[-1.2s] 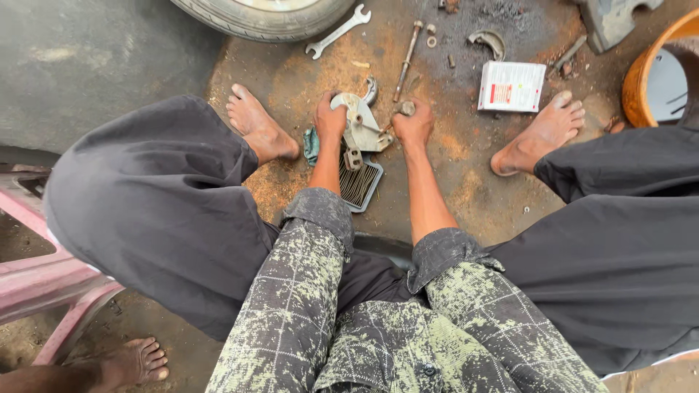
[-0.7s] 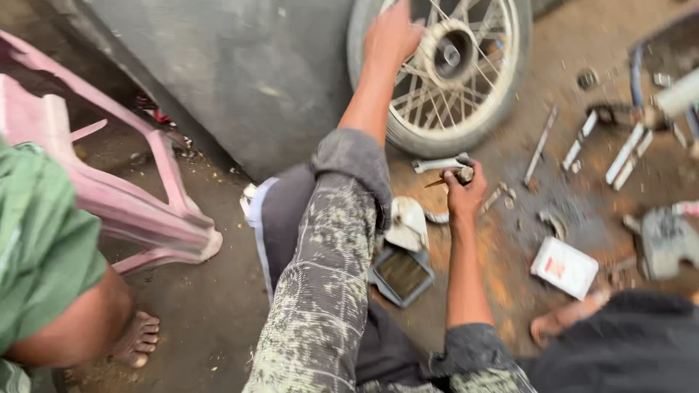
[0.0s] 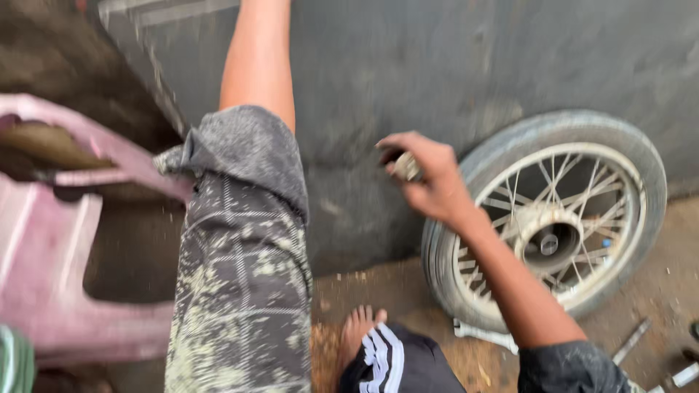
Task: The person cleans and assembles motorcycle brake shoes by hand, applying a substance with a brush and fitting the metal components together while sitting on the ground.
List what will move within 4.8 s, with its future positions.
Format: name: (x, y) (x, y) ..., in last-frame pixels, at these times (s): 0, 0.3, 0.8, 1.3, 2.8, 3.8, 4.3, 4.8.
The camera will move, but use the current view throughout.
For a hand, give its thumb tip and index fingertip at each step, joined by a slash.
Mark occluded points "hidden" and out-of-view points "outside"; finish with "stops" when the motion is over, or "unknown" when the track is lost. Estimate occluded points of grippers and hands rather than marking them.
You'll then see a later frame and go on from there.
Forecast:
metal brake panel with brake shoes: (434, 375) (434, 375) (434, 375) (434, 375) (434, 375) (429, 317) (427, 311) (511, 323)
thin brush bunched with a small grimy stub: (402, 166) (380, 184) (437, 197) outside (504, 355) outside outside outside
left hand: (396, 92)/(389, 83) (361, 75)/(353, 66) (324, 65)/(316, 55) outside (423, 325)/(415, 296) (469, 350)/(443, 294) (465, 349)/(445, 292) (528, 345)/(520, 326)
right hand: (391, 168)/(385, 144) (376, 188)/(362, 168) (420, 198)/(418, 180) outside (504, 352)/(513, 343) outside outside outside

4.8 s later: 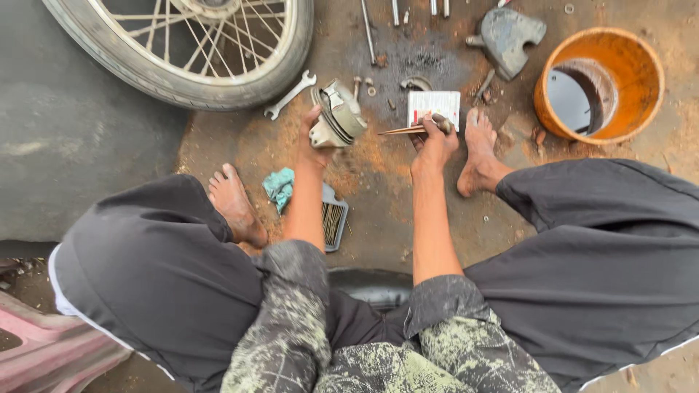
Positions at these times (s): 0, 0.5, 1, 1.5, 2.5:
metal brake panel with brake shoes: (337, 114) (357, 142) (336, 162) (324, 186) (323, 188)
thin brush bunched with a small grimy stub: (421, 128) (470, 101) (419, 158) (396, 168) (382, 183)
left hand: (329, 113)/(326, 109) (298, 123)/(357, 80) (297, 118)/(339, 88) (298, 147)/(327, 95) (296, 143)/(340, 99)
right hand: (426, 119)/(433, 114) (472, 86)/(497, 75) (413, 141)/(440, 132) (380, 167)/(417, 144) (367, 182)/(396, 181)

